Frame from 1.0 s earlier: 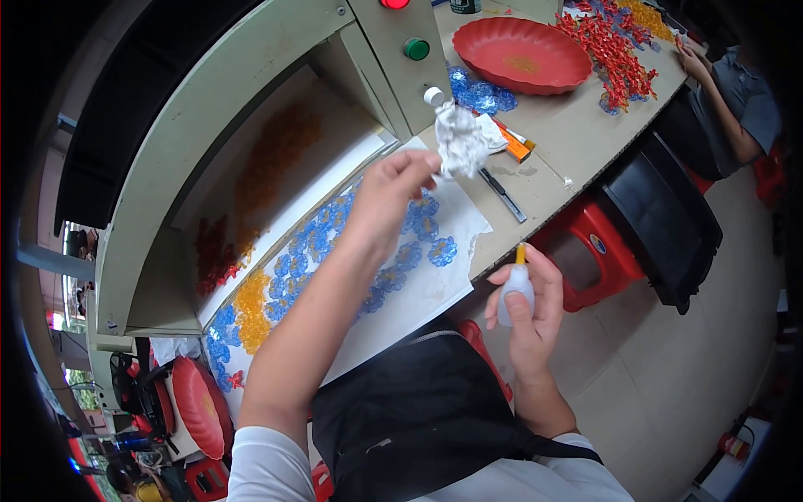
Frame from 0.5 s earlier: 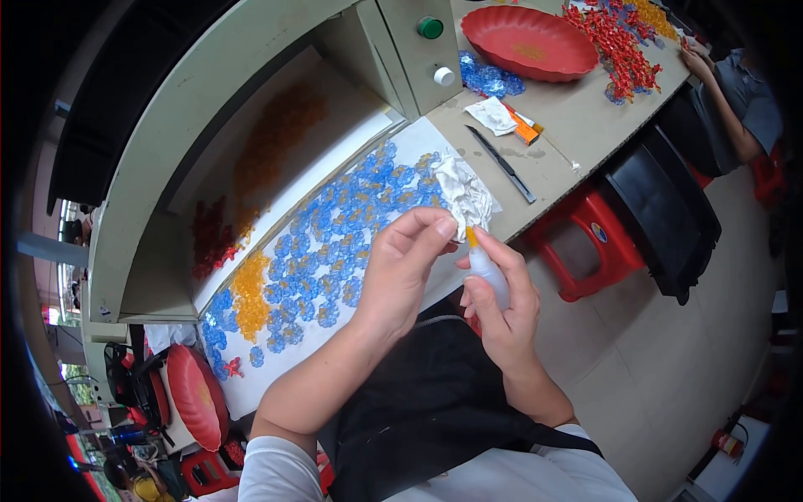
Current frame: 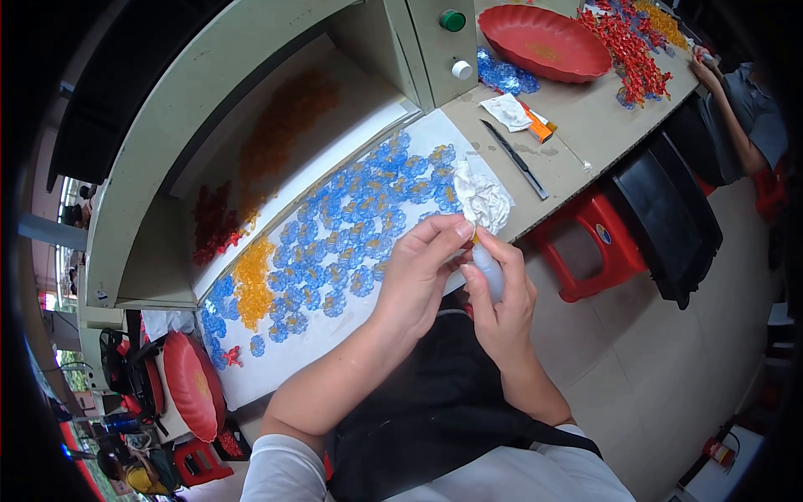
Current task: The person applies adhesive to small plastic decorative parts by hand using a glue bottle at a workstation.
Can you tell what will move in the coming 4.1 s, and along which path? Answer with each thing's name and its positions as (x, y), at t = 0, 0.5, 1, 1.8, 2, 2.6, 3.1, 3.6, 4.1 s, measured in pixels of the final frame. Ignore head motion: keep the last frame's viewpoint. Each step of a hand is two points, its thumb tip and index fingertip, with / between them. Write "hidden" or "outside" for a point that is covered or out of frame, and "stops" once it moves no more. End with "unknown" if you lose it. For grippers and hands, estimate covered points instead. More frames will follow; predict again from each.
crumpled white tissue: (482, 196) (503, 198) (502, 115) (478, 99) stops
glue bottle with yellow nozzle: (487, 269) (488, 260) (506, 295) (449, 259) (464, 258) (422, 300) (387, 335) (362, 385) (346, 399)
small red plastic horse figurine: (233, 356) (233, 356) (233, 356) (233, 356) (233, 356) (240, 354) (242, 363) (300, 363) (301, 364)
left hand: (462, 225)/(468, 224) (473, 220)/(473, 222) (476, 125)/(475, 129) (224, 338)/(214, 326) (249, 361)/(242, 351) (251, 357)/(235, 350) (246, 370)/(239, 358) (307, 374)/(302, 349) (306, 373)/(304, 353)
right hand: (467, 268)/(480, 233) (483, 254)/(479, 252) (515, 262)/(499, 264) (454, 244)/(452, 228) (461, 256)/(463, 232) (416, 309)/(430, 275) (385, 347)/(388, 306) (342, 409)/(387, 358) (347, 419)/(338, 394)

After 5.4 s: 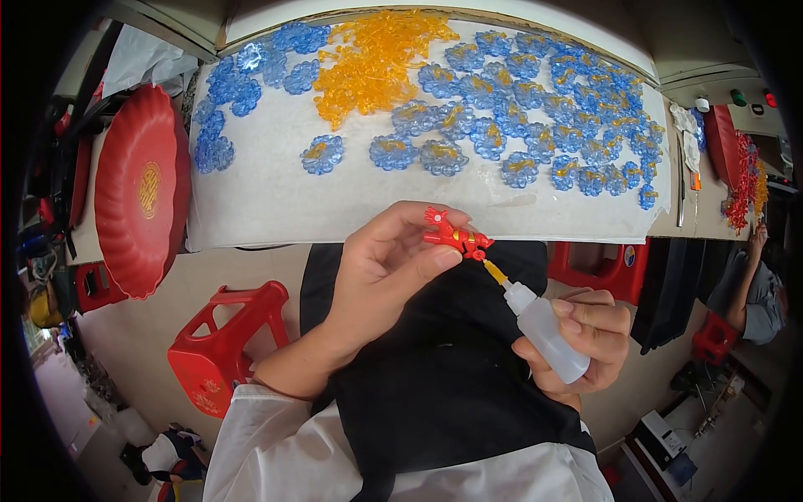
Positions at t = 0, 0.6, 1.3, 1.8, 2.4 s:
glue bottle with yellow nozzle: (545, 330) (544, 334) (558, 332) (553, 331) (419, 198)
small red plastic horse figurine: (458, 237) (461, 238) (460, 240) (464, 241) (253, 248)
left hand: (449, 259)/(455, 221) (453, 261)/(458, 222) (448, 255)/(453, 221) (449, 246)/(456, 216) (267, 252)/(267, 224)
right hand: (493, 358)/(558, 326) (492, 362)/(557, 330) (506, 359)/(576, 329) (497, 348)/(569, 332) (403, 189)/(382, 164)

